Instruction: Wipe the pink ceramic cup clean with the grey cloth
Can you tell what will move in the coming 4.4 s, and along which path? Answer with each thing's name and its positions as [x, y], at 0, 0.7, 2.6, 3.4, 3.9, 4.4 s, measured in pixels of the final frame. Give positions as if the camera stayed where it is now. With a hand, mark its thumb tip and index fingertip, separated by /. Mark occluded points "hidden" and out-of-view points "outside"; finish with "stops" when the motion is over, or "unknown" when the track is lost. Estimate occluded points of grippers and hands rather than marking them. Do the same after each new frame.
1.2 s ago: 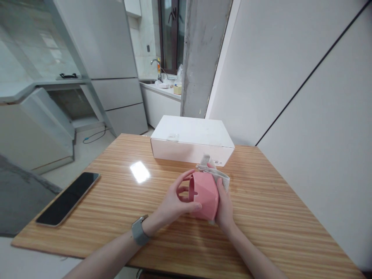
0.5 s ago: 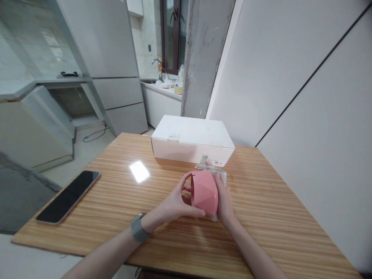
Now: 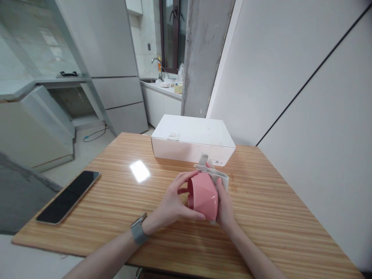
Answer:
pink faceted ceramic cup: [203, 195] [194, 190] [191, 183] [190, 180] [186, 176] [189, 176]
grey cloth: [219, 178] [216, 185] [210, 181] [209, 190] [204, 189] [207, 193]
left hand: [206, 220]/[199, 173] [187, 179]/[192, 179] [183, 172]/[189, 171] [195, 197]/[187, 162] [192, 187]/[178, 158] [194, 194]/[185, 156]
right hand: [217, 175]/[207, 165] [226, 170]/[217, 159] [209, 177]/[199, 171] [212, 174]/[199, 174] [208, 176]/[197, 174] [209, 175]/[198, 174]

